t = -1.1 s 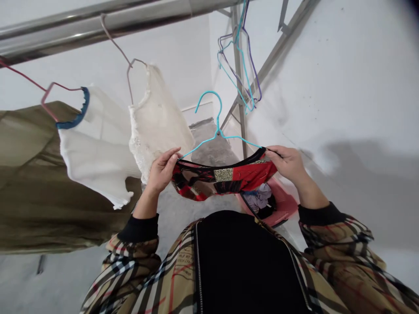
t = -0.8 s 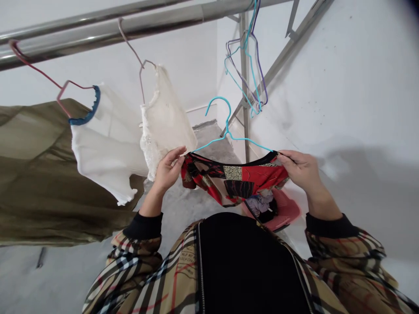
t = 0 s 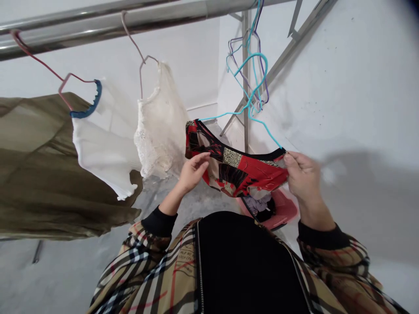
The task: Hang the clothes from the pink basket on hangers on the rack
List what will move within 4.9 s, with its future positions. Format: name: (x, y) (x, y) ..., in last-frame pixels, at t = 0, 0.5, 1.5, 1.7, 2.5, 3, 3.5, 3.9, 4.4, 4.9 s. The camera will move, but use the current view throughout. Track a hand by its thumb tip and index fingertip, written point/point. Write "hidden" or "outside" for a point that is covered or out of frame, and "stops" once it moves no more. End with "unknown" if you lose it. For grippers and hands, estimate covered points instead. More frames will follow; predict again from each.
red patterned top: (237, 170) (215, 148) (210, 176) (223, 176) (229, 180) (225, 180) (224, 184) (227, 186) (216, 187) (209, 181)
turquoise wire hanger: (249, 110) (213, 141) (199, 133) (201, 130) (248, 140) (259, 154) (255, 165) (257, 169) (265, 171) (271, 173)
left hand: (208, 163)/(210, 154) (230, 170)/(227, 162) (178, 160)/(182, 161) (182, 156)/(184, 152) unknown
right hand: (285, 156)/(278, 155) (222, 186)/(219, 171) (254, 147)/(250, 149) (264, 144)/(261, 145) (263, 157)/(265, 154) (252, 149)/(246, 155) (244, 162)/(243, 165) (250, 165)/(249, 169) unknown

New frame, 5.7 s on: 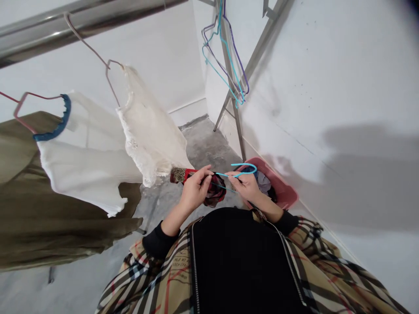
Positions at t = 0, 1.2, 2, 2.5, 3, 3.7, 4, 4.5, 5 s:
red patterned top: (213, 189) (209, 193) (212, 188) (208, 189) (212, 190) (216, 187) (213, 190) (222, 189) (232, 190)
turquoise wire hanger: (237, 174) (234, 167) (198, 171) (192, 171) (196, 182) (202, 175) (203, 177) (214, 168) (204, 173)
left hand: (210, 177)/(214, 175) (203, 181)/(207, 175) (185, 186)/(185, 183) (181, 187)/(182, 184) (183, 192)/(186, 190) (189, 189)/(191, 188) (189, 188)/(191, 187) (184, 185)/(186, 183) (193, 184)/(197, 179)
right hand: (229, 177)/(224, 181) (226, 175)/(225, 171) (254, 167)/(247, 166) (254, 166)/(247, 166) (253, 162)/(248, 161) (250, 164)/(245, 163) (247, 172)/(241, 171) (255, 175)/(247, 174) (255, 170)/(246, 169)

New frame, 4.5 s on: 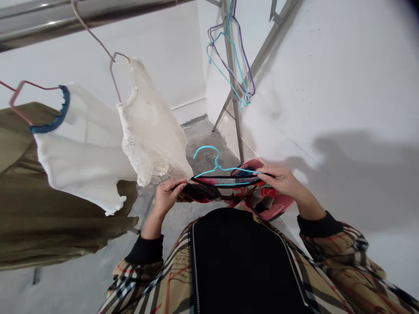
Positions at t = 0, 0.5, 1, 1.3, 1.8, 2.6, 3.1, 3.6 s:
red patterned top: (223, 189) (232, 190) (219, 185) (223, 188) (244, 178) (180, 133) (187, 165) (170, 117)
turquoise wire hanger: (217, 167) (206, 172) (202, 168) (202, 163) (214, 110) (137, 52) (146, 68) hidden
cream lace top on hanger: (151, 126) (151, 126) (151, 126) (151, 126) (157, 138) (125, 165) (105, 146) (145, 157)
left hand: (185, 184)/(187, 182) (195, 183)/(199, 178) (191, 179)/(195, 177) (190, 174)/(194, 172) (143, 137)/(112, 114) (44, 152)/(35, 131) (97, 163)/(50, 133) (217, 190)/(218, 185)
right hand: (258, 176)/(250, 175) (258, 171)/(249, 169) (264, 167)/(252, 161) (266, 174)/(259, 175) (277, 153)/(270, 153) (181, 111)/(183, 115) (179, 143)/(175, 123) (252, 192)/(251, 190)

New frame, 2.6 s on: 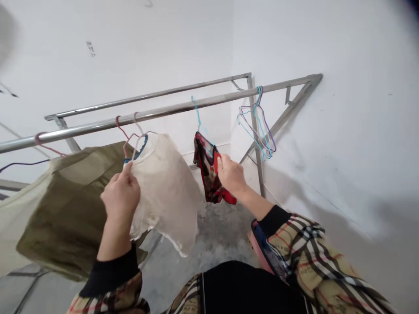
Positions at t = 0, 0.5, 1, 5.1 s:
red patterned top: (209, 173) (210, 204) (198, 161) (198, 161)
turquoise wire hanger: (200, 125) (200, 132) hidden (192, 130)
cream lace top on hanger: (164, 192) (162, 175) (152, 173) (152, 173)
light grey garment: (284, 260) (284, 260) (284, 260) (263, 185)
left hand: (131, 175)/(131, 162) (155, 188)/(145, 166) (237, 238)/(239, 231) (298, 166)/(297, 163)
right hand: (218, 159)/(218, 161) (212, 182)/(211, 167) (278, 254)/(277, 251) (278, 211)/(284, 179)

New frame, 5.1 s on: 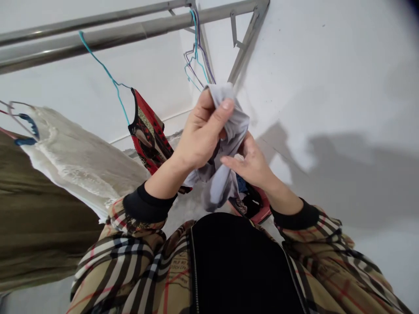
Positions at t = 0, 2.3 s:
light grey garment: (224, 144) (167, 173)
left hand: (233, 104)/(232, 101) (79, 190)/(92, 186)
right hand: (224, 156)/(228, 126) (220, 114)/(214, 112)

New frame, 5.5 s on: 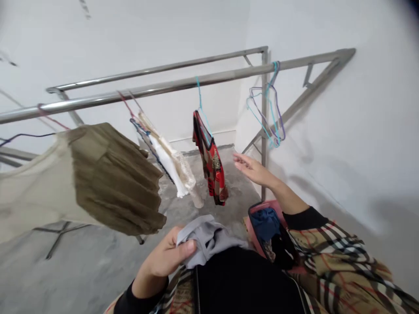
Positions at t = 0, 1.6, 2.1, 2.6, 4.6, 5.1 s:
cream lace top on hanger: (175, 161) (175, 161) (169, 164) (163, 166) (135, 165) (135, 165)
white blue-collared top on hanger: (167, 166) hidden (115, 175) stops
light grey garment: (209, 238) outside outside outside hidden hidden
left hand: (190, 245)/(189, 262) outside outside outside unknown

